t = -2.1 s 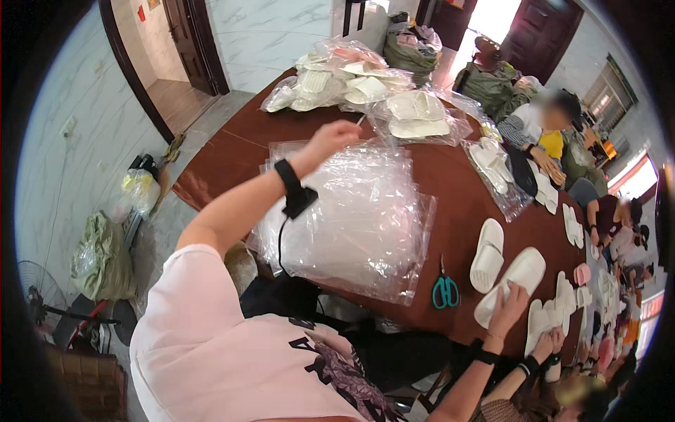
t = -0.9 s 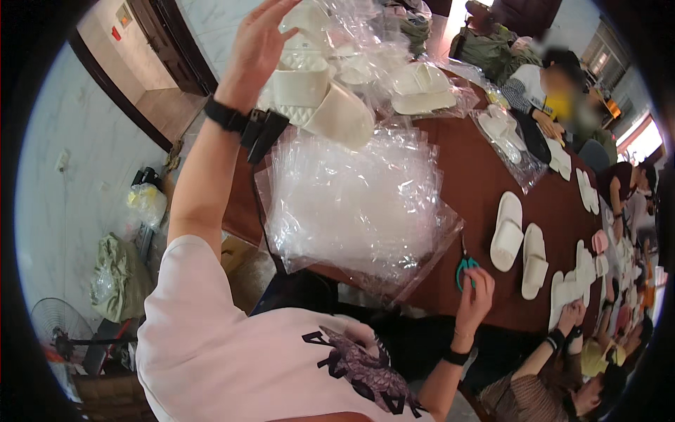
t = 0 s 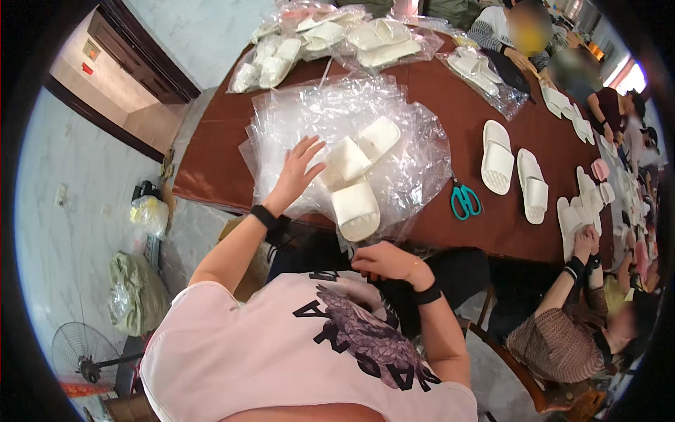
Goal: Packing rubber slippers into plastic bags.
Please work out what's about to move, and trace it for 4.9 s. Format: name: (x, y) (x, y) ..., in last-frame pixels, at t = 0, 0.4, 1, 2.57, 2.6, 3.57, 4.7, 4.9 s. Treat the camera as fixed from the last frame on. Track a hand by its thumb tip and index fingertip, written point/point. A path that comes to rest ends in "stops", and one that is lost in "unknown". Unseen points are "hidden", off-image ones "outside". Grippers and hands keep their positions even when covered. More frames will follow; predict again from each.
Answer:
white slipper: (361, 151) (361, 151) (343, 146) (346, 152) (348, 150) (363, 154) (497, 115) (486, 100)
white slipper: (355, 206) (355, 206) (323, 192) (327, 188) (329, 187) (327, 188) (554, 155) (506, 146)
clear plastic bag: (382, 174) (382, 174) (378, 176) (362, 178) (365, 177) (348, 155) (365, 159) (367, 163)
left hand: (324, 165)/(326, 141) (310, 189)/(306, 169) (303, 170)/(304, 172) (298, 168)/(298, 162) (304, 165)/(303, 159) (306, 113)/(306, 116) (297, 103)/(295, 98) (309, 101)/(311, 93)
right hand: (356, 258)/(356, 257) (438, 146)/(447, 137) (454, 130)/(454, 135) (428, 167)/(420, 159) (428, 168)/(428, 159) (405, 172)/(407, 164) (534, 186)/(530, 178) (442, 201)/(460, 190)

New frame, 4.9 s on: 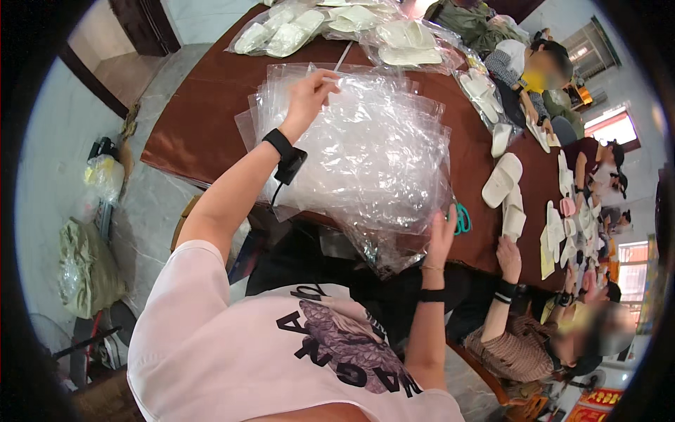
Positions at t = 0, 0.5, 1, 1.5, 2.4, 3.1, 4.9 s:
clear plastic bag: (374, 164) (390, 200) (403, 150) (341, 132) (341, 132) (341, 132) hidden
clear plastic bag: (409, 44) (409, 44) (409, 44) (409, 44) (409, 44) (409, 44) (405, 148)
white slipper: (406, 35) (406, 35) (406, 35) (406, 35) (406, 35) (406, 35) (382, 183)
left hand: (331, 86)/(334, 77) (367, 124)/(367, 119) (346, 81)/(347, 78) (325, 113)/(327, 81) (308, 176)/(316, 137) (347, 60)/(341, 61) (354, 161)/(352, 153)
right hand: (440, 214)/(454, 205) (424, 256)/(438, 242) (432, 236)/(452, 223) (404, 196)/(409, 181) (417, 120)/(432, 111) (358, 166)/(362, 141) (459, 170)/(453, 154)

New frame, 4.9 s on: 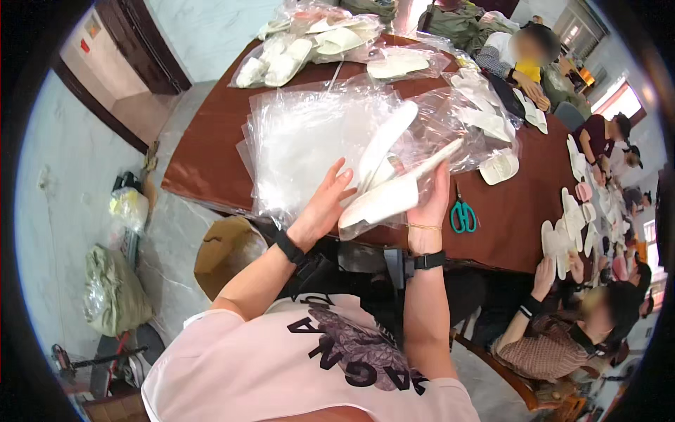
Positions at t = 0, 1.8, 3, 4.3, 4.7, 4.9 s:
clear plastic bag: (411, 158) (381, 154) (393, 183) (329, 163) (324, 148) (324, 148)
white slipper: (392, 194) (380, 127) (408, 159) (393, 144) (437, 141) (503, 113)
white slipper: (386, 142) (335, 176) (345, 205) (362, 168) (418, 163) (461, 138)
left hand: (344, 168)/(348, 163) (303, 103)/(311, 96) (350, 119)/(356, 113) (273, 131)/(268, 127) (296, 178)/(292, 151) (293, 175)/(285, 149)
right hand: (448, 164)/(443, 149) (451, 207)/(451, 195) (421, 224)/(416, 220) (404, 172)/(392, 154) (457, 172)/(448, 153) (473, 164)/(482, 152)

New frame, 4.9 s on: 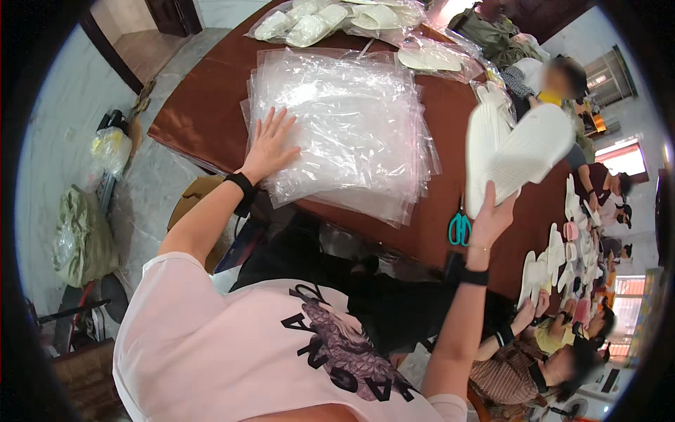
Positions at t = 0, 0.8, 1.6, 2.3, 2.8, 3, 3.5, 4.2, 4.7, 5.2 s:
teal scissors: (460, 225) (460, 225) (454, 226) (409, 244) (419, 228) (453, 217) stops
white slipper: (533, 146) (396, 163) stops
white slipper: (486, 156) (363, 204) (374, 210) (374, 210) (374, 212) (382, 209) (390, 213) (379, 215) (391, 219) (374, 195)
left hand: (297, 147)/(294, 117) (294, 141)/(294, 120) (378, 197)/(371, 190) (379, 202)/(381, 199) (384, 205)/(385, 201) (395, 193)/(396, 189) (394, 149)/(403, 155) (350, 172)/(374, 169) (329, 155)/(338, 148) (181, 210)/(176, 205)
right hand: (491, 186)/(503, 177) (409, 207)/(403, 187) (452, 239)/(464, 224) (398, 246)/(404, 225) (412, 229)/(417, 216) (444, 222)/(457, 205) (435, 216)/(444, 205) (410, 233)/(422, 221) (395, 221)/(409, 201) (399, 179)/(407, 166)

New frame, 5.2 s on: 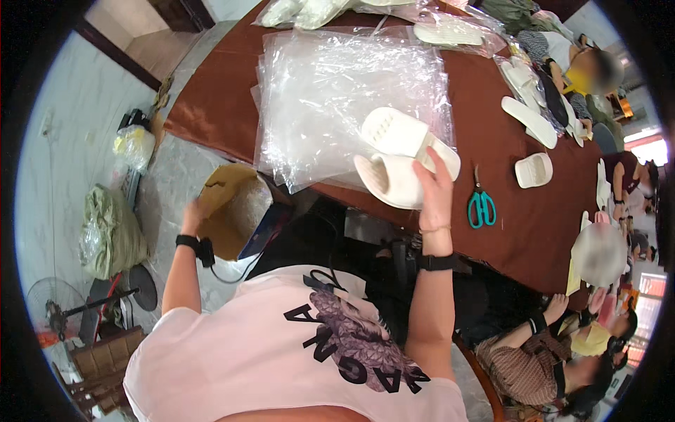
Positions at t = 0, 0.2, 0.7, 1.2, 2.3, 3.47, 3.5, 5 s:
white slipper: (409, 140) (409, 140) (401, 183) (399, 130) hidden hidden hidden hidden
white slipper: (394, 180) (386, 173) (354, 232) (406, 256) (530, 228) (538, 243) stops
pair of white slippers: (304, 12) (304, 12) (304, 12) (304, 12) (304, 12) outside outside (383, 140)
clear plastic bag: (301, 13) (301, 13) (301, 13) (301, 13) (301, 13) outside outside (374, 144)
left hand: (205, 200)/(201, 195) (238, 182)/(238, 177) (355, 139)/(362, 126) (355, 94)/(360, 75) (318, 205)/(323, 209) (293, 26)/(302, 15) (290, 19)/(298, 11) (298, 147)/(302, 144)
right hand: (420, 164)/(429, 151) (407, 157)/(411, 152) (380, 215)/(388, 192) (385, 276)/(395, 265) (516, 205)/(524, 192) (388, 217)/(388, 198) (388, 217)/(389, 199) (406, 199)/(407, 192)

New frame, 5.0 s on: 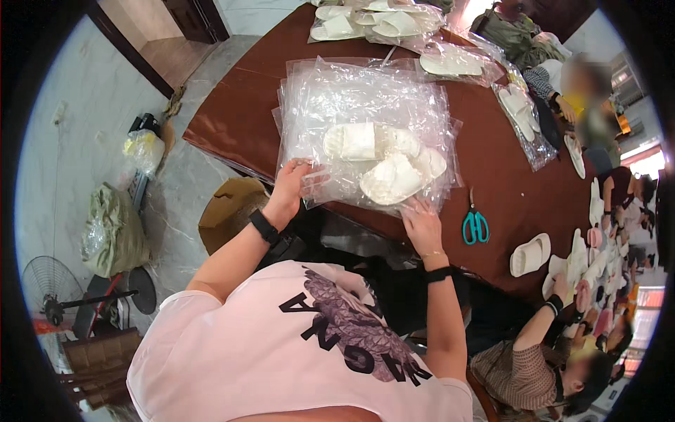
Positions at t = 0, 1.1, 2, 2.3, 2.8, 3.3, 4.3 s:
pair of white slippers: (386, 160) (359, 158) (394, 158) (394, 165) (393, 166) (396, 168) (521, 161)
clear plastic bag: (378, 164) (363, 162) (369, 162) (377, 171) (380, 168) stops
left hand: (308, 164)/(311, 161) (316, 180)/(316, 167) (309, 168)/(311, 155) (311, 169)/(311, 164) (313, 159)/(310, 160) (311, 123)/(306, 130) (304, 137)/(299, 139)
right hand: (405, 213)/(406, 207) (412, 159)/(414, 150) (444, 160)/(444, 159) (445, 175)/(447, 177) (436, 172)/(443, 168) (437, 172)/(445, 169) (544, 201)/(539, 202)

